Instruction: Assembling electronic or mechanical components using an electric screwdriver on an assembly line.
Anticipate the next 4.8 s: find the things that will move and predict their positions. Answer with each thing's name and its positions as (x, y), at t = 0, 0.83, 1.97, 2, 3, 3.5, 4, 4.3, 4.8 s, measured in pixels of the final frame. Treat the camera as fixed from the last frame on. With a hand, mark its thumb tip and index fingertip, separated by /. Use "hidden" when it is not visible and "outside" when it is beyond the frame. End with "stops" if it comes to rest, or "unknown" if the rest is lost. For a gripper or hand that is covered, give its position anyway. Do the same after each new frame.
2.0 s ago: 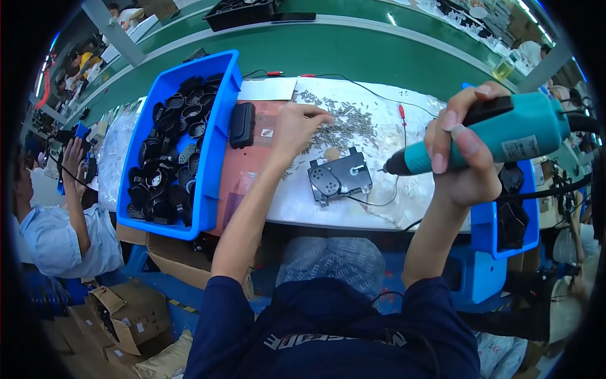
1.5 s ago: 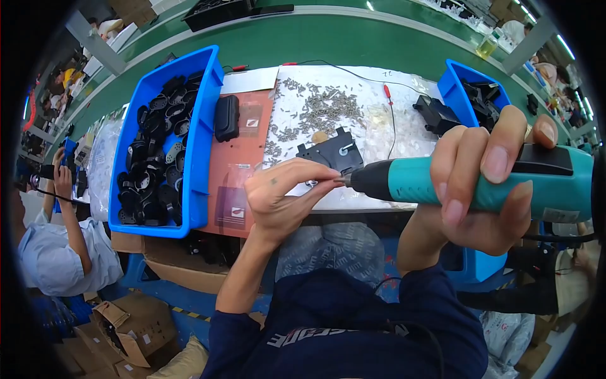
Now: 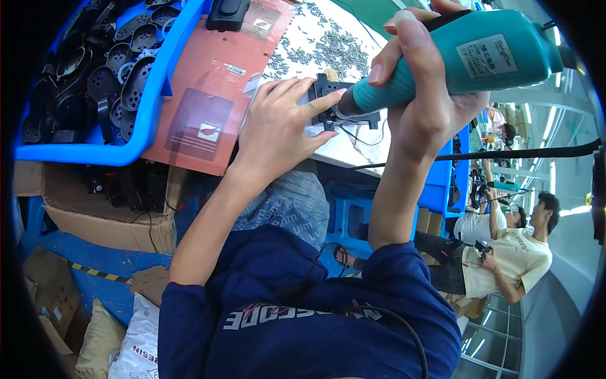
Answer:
teal electric screwdriver: (450, 62) (430, 58) (474, 203) (473, 204) (437, 195) (431, 189) (435, 190) (391, 166) (357, 141)
black gearbox housing with wire: (339, 104) (319, 99) outside outside outside outside outside outside hidden
black gearbox housing with wire: (425, 109) (425, 109) (425, 109) (425, 109) (337, 113) (337, 109) (337, 109) (348, 116) (351, 114)
translucent rubber ring: hidden hidden hidden hidden hidden hidden (315, 68) (363, 117) hidden
left hand: (329, 128)/(339, 92) (324, 132)/(330, 99) (405, 46)/(425, 44) (410, 70)/(433, 75) (310, 129)/(324, 69) (118, 74)/(116, 69) (306, 48)/(304, 40) (364, 107)/(362, 100) (355, 104)/(357, 94)
right hand: (428, 40)/(463, 10) (341, 55)/(361, 35) (463, 200)/(472, 191) (462, 202)/(472, 192) (441, 188)/(456, 167) (430, 177)/(447, 159) (421, 180)/(439, 160) (367, 163)/(383, 147) (336, 152)/(358, 125)

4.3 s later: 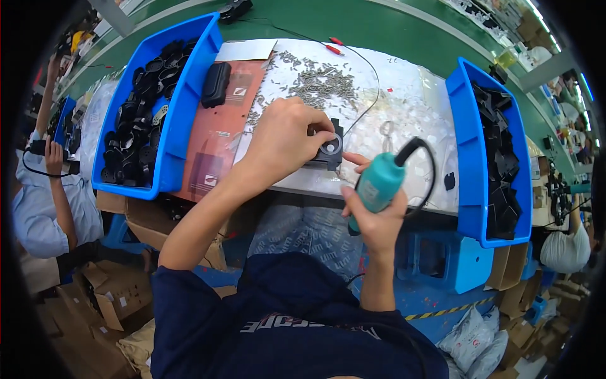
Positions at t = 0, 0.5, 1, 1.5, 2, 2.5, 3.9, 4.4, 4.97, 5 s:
teal electric screwdriver: (376, 189) (356, 168) (369, 151) (331, 187) (421, 205) (424, 215) (481, 194) (436, 45) (412, 56) (411, 56)
black perforated cover: hidden hidden hidden hidden hidden (319, 121) (330, 143) stops
left hand: (328, 133)/(326, 128) (331, 132)/(331, 122) (336, 119)/(329, 87) (317, 107)/(312, 78) (142, 127)/(147, 117) (289, 123)/(301, 110) (315, 92)/(309, 84) (320, 86)/(322, 74) (326, 94)/(331, 73) (326, 93)/(331, 73)
right hand: (344, 190)/(359, 170) (336, 183)/(355, 151) (354, 172)/(357, 146) (342, 197)/(326, 156) (403, 198)/(421, 175) (392, 212)/(414, 187) (462, 184)/(486, 147) (412, 14)/(435, 6) (404, 20)/(421, 12) (403, 21)/(421, 12)

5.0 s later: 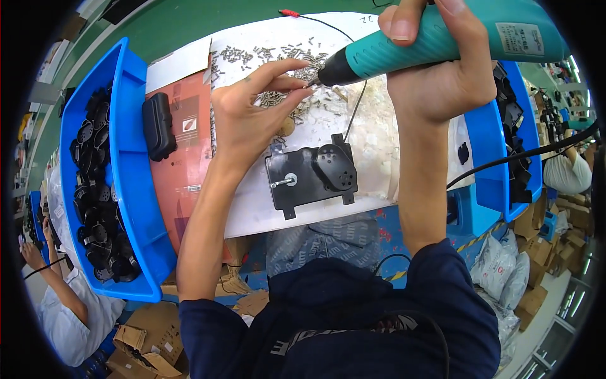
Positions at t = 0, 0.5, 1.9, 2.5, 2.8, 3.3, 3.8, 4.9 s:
teal electric screwdriver: (445, 40) (438, 39) (445, 209) (513, 172) (521, 71) (472, 44) (464, 40) (515, 67)
small metal screw: (311, 83) (310, 93) (294, 206) hidden hidden hidden hidden hidden
small metal screw: hidden hidden hidden hidden (285, 65) (315, 92) (309, 101) hidden
left hand: (304, 91)/(305, 63) (312, 96)/(316, 53) (338, 154)/(360, 118) (281, 90)/(275, 82) (280, 74)/(281, 67) (313, 97)/(312, 48) (313, 105)/(323, 62) (294, 201)/(326, 169)
right hand: outside outside (420, 175)/(459, 57) unknown

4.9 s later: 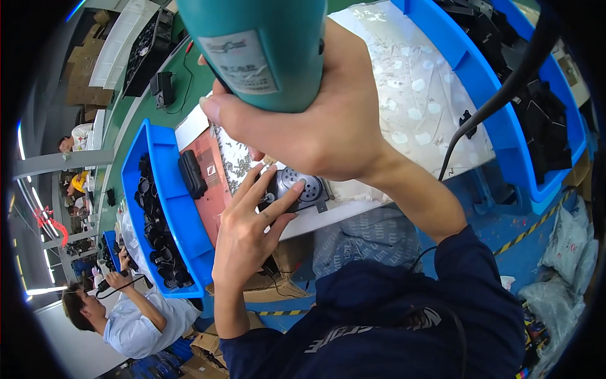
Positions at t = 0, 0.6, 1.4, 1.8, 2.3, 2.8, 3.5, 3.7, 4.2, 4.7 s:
teal electric screwdriver: (260, 47) (247, 64) (518, 88) (497, 74) (494, 110) (451, 316) (388, 330) (377, 334) (408, 334) (421, 272)
black gearbox housing with wire: (292, 189) (293, 189) (265, 166) (185, 69) (171, 86) (171, 86) (171, 86) (171, 86) hidden hidden
black gearbox housing with wire: hidden hidden outside outside outside (260, 218) (272, 207) (272, 207) (272, 207) (283, 202)
black perforated cover: (299, 185) (300, 185) hidden hidden (169, 73) hidden hidden hidden hidden hidden
translucent rubber ring: hidden hidden hidden hidden hidden hidden hidden (193, 234) (174, 239) (286, 197)
left hand: (288, 216)/(301, 186) (286, 217)/(301, 187) (250, 187)/(268, 141) (180, 68)/(162, 58) (298, 10)/outside (290, 216)/(270, 177) (194, 234)/(191, 225) (191, 233)/(188, 226) (165, 237)/(162, 235) (280, 188)/(281, 177)
right hand: (228, 103)/(237, 33) (217, 127)/(212, 81) (435, 73)/(450, 16) (485, 83)/(491, 46) (484, 139)/(507, 85) (470, 345)/(507, 337) (385, 335)/(410, 327) (368, 325)/(381, 325) (394, 317)/(406, 320) (357, 260)/(372, 240)

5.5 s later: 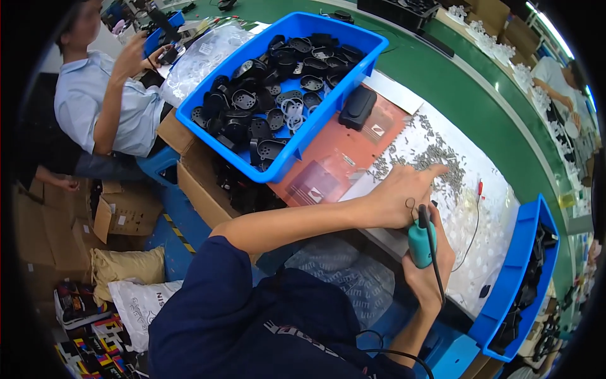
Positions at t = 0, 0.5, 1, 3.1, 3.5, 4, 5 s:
teal electric screwdriver: (422, 242) (417, 238) (413, 273) (521, 311) (551, 215) (522, 209) (507, 238)
small metal screw: hidden hidden hidden hidden (443, 165) (454, 171) (457, 212)
left hand: (430, 191)/(443, 169) (431, 181)/(444, 158) (428, 175)/(440, 152) (444, 178)/(444, 167) (439, 163)/(439, 160) (452, 163)/(452, 170) (457, 192)/(458, 200)
right hand: (414, 248)/(423, 231) (420, 248)/(429, 235) (420, 279)/(426, 268) (504, 296)/(532, 280) (544, 191)/(562, 176) (543, 201)/(554, 187) (547, 247)/(545, 212)

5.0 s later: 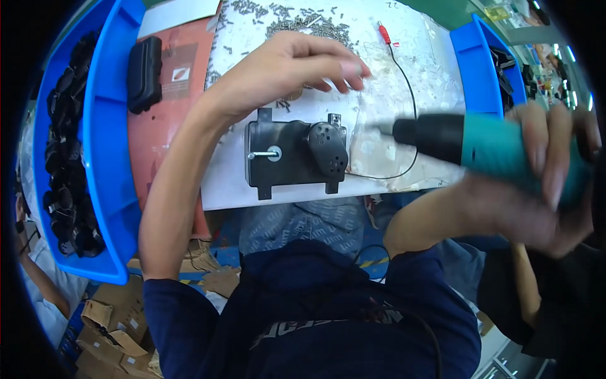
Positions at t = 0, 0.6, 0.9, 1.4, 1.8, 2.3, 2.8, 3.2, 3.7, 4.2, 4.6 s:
teal electric screwdriver: (502, 152) (459, 201) (453, 203) (452, 216) (446, 234) (450, 229) (524, 267) (520, 253) (552, 218) (547, 138) (547, 128)
small metal screw: (370, 127) (304, 176) (302, 177) (300, 176) (295, 179) (285, 181) hidden hidden hidden hidden hidden
left hand: (354, 71)/(364, 76) (339, 152)/(366, 127) (340, 154)/(361, 135) (338, 154)/(359, 138) (337, 157)/(351, 145) (335, 153)/(348, 143) (321, 62)/(321, 37) (292, 45)/(285, 42) (292, 34)/(296, 23) (311, 71)/(316, 40) (321, 82)/(330, 45)

